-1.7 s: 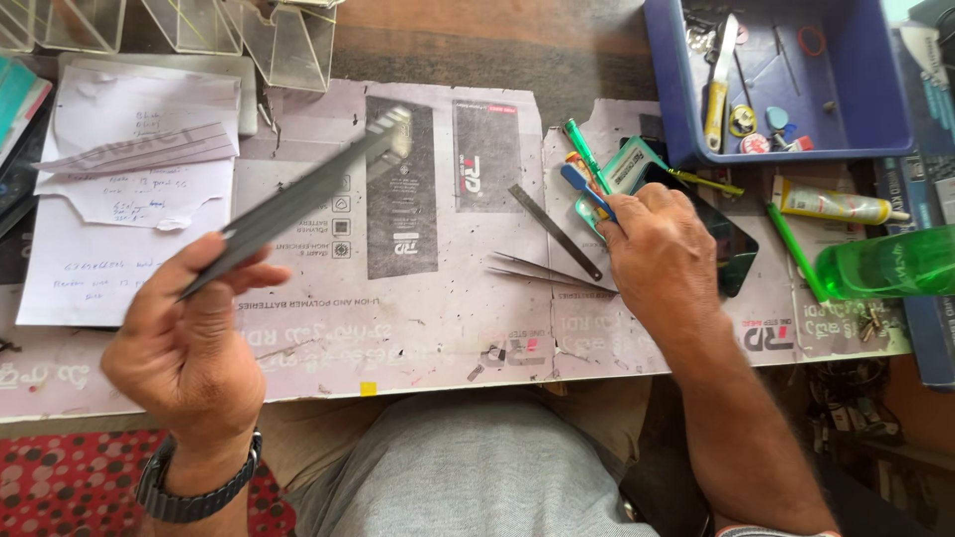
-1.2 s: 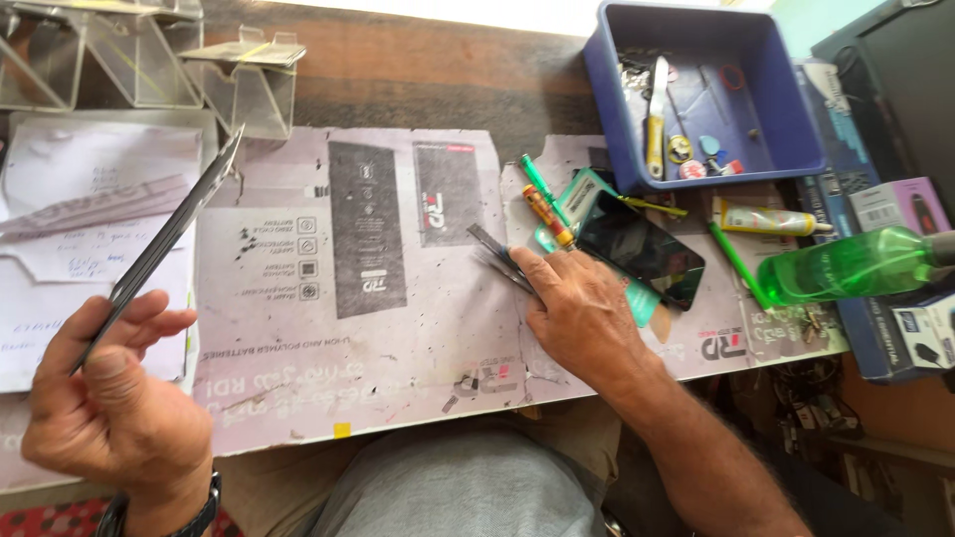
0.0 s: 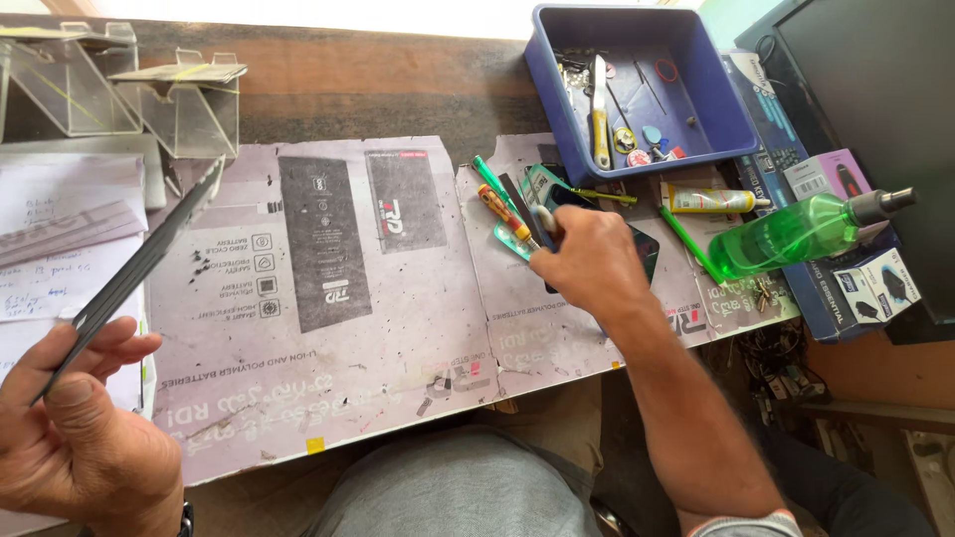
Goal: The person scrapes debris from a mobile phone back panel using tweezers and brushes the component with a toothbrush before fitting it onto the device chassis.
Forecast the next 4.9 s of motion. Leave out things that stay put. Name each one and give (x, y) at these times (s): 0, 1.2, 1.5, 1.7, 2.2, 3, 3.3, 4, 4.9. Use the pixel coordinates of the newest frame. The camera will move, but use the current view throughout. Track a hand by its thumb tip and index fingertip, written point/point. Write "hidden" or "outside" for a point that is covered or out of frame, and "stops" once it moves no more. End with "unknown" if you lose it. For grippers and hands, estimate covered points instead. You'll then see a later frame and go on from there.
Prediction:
black phone back panel: (134, 272) (157, 266) (149, 276) (147, 276) (146, 273) (127, 277) (143, 265) outside (158, 339)
blue toothbrush: (548, 236) (543, 266) stops
left hand: (83, 379)/(88, 338) (87, 369)/(78, 331) (75, 380)/(64, 342) (72, 382)/(63, 340) (72, 379)/(63, 342) (56, 382)/(44, 347) (82, 366)/(65, 327) outside (35, 444)/outside
right hand: (542, 257)/(557, 247) (407, 318)/(415, 213) (401, 329)/(401, 224) (414, 432)/(368, 313) (409, 489)/(396, 340) (380, 410)/(375, 277) outside (240, 505)/(233, 349) outside/(278, 471)

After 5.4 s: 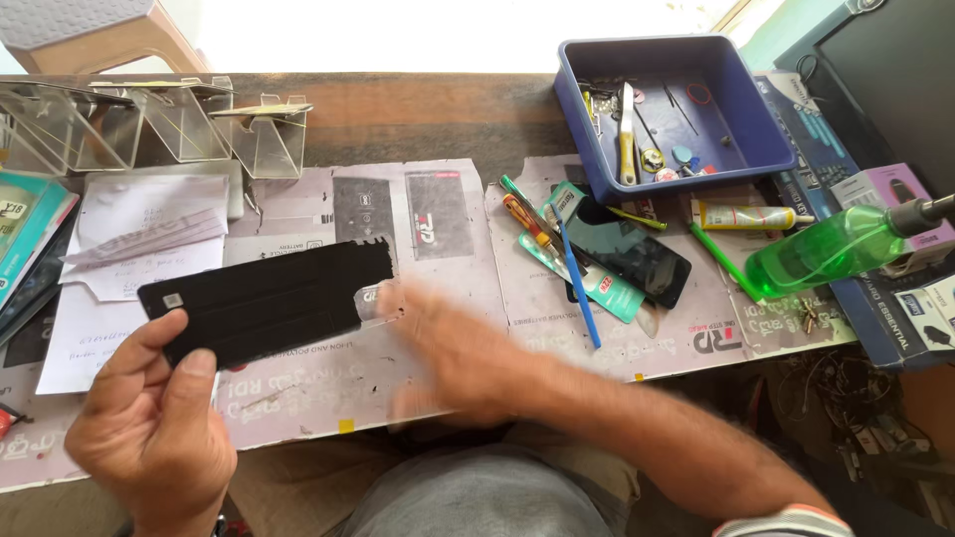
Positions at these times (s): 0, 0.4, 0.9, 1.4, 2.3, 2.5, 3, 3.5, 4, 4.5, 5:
black phone back panel: (269, 304) (360, 279) (620, 318) (489, 329) (457, 265) (451, 270) (450, 277) (493, 259) (537, 259) stops
left hand: (207, 352)/(172, 317) (319, 336)/(280, 315) (457, 384)/(447, 364) (463, 322)/(470, 323) (454, 339)/(451, 293) (455, 344)/(453, 305) (418, 299)/(435, 320) (475, 271)/(472, 260) (545, 253)/(507, 180) outside (422, 531)/(428, 493)
right hand: (415, 311)/(420, 237) (501, 319)/(445, 299) (624, 304)/(630, 272) (506, 290)/(496, 291) (507, 314)/(488, 317) (503, 314)/(484, 317) (492, 329)/(476, 332) (537, 305)/(534, 288) (712, 242)/(570, 202) outside/(535, 515) (646, 400)/(652, 391)

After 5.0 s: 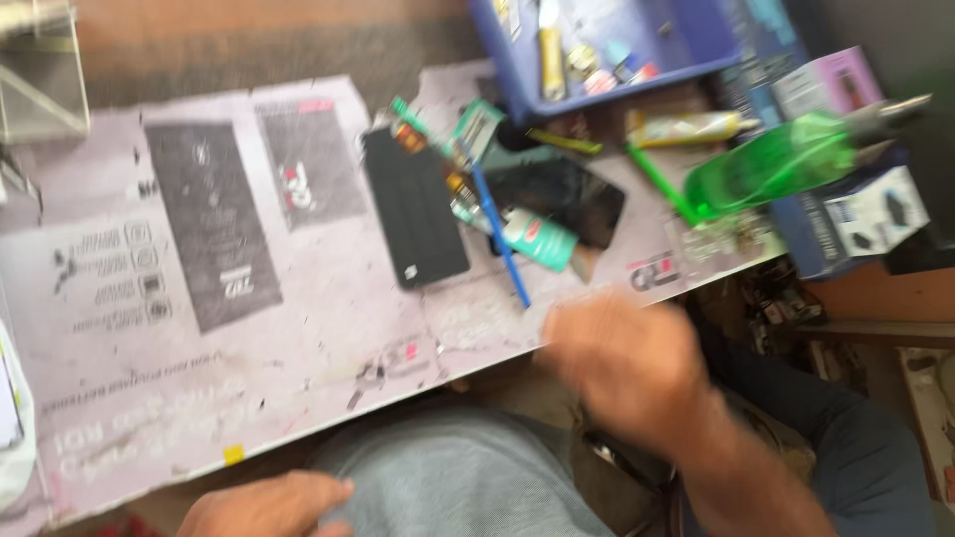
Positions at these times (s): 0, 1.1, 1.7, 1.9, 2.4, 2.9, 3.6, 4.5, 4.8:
black phone back panel: (413, 206) (413, 206) (413, 206) (413, 206) (413, 206) (413, 206) (407, 180) (397, 195) (454, 221)
teal smartphone with open back: (548, 194) (583, 219) (312, 307) (280, 317) (279, 319) (288, 325) stops
blue toothbrush: (495, 231) (495, 231) (495, 231) (495, 231) (495, 231) (495, 231) (523, 189) (532, 182) (532, 182)
orange-handled screwdriver: (437, 164) (437, 164) (437, 164) (437, 164) (437, 164) (437, 164) (437, 164) (540, 113) (585, 135)
left hand: (344, 514)/(346, 473) (437, 293)/(400, 209) (259, 303)/(279, 286) (241, 297)/(265, 278) (252, 292)/(237, 262) (299, 307)/(265, 272) (426, 268)/(410, 268) (409, 281)/(404, 280) (486, 313)/(475, 304)
right hand: (557, 349)/(562, 343) (640, 252)/(570, 220) (358, 309)/(326, 313) (387, 344)/(381, 327) (541, 210)/(546, 187) (538, 187)/(539, 174) (518, 193)/(523, 176) (547, 162)/(548, 118) (582, 176)/(588, 145)

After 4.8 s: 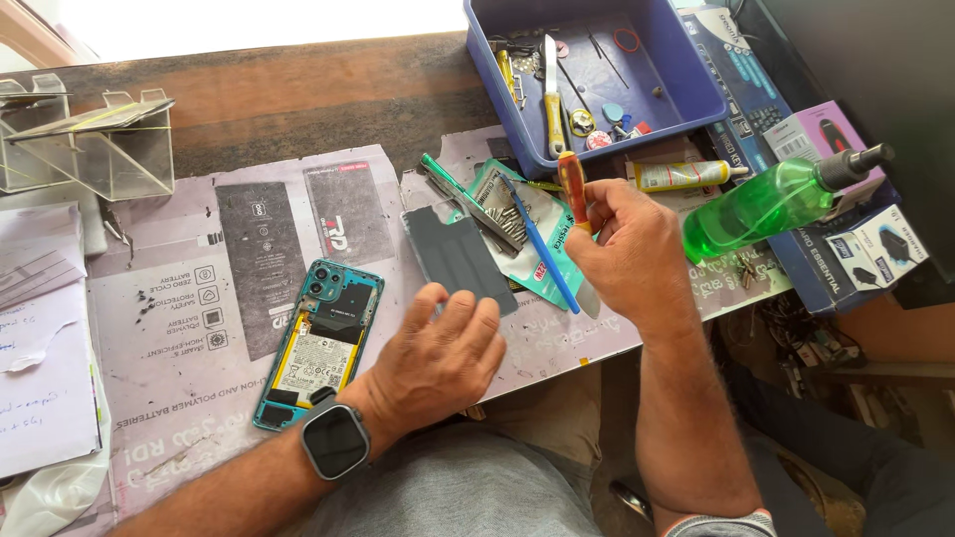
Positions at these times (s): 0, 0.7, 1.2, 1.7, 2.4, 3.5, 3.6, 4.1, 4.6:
black phone back panel: (460, 261) (411, 289) (148, 393) (26, 484) (118, 483) (102, 434) stops
orange-handled screwdriver: (573, 188) (450, 237) (248, 285) (407, 229) hidden hidden hidden (365, 247) (365, 247)
left hand: (489, 347)/(479, 337) (382, 409)/(368, 410) (155, 444)/(117, 427) (0, 512)/outside (80, 505)/(69, 500) outside outside (42, 320)/(15, 305) (53, 393)/(19, 377)
right hand: (574, 224)/(579, 197) (429, 276)/(448, 260) (260, 308)/(255, 338) (396, 262)/(436, 252) (102, 318)/(92, 309) (149, 290)/(151, 283) (157, 288)/(160, 281) (132, 274)/(146, 288) (130, 295)/(145, 308)

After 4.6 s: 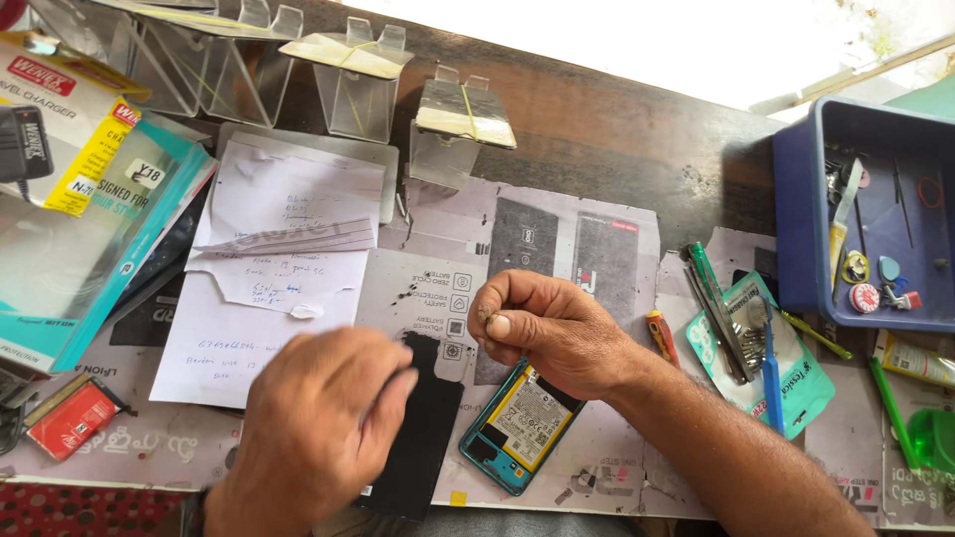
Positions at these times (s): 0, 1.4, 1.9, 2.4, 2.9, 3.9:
left hand: (406, 379)/(399, 361) (414, 474)/(395, 424) (410, 471)/(394, 418) (413, 477)/(396, 424) (407, 488)/(396, 446) (411, 485)/(394, 436)
right hand: (499, 319)/(489, 326) (432, 282)/(449, 286) (435, 401)/(414, 393) (432, 297)/(422, 303) (419, 298)/(420, 297) (435, 333)/(412, 334)

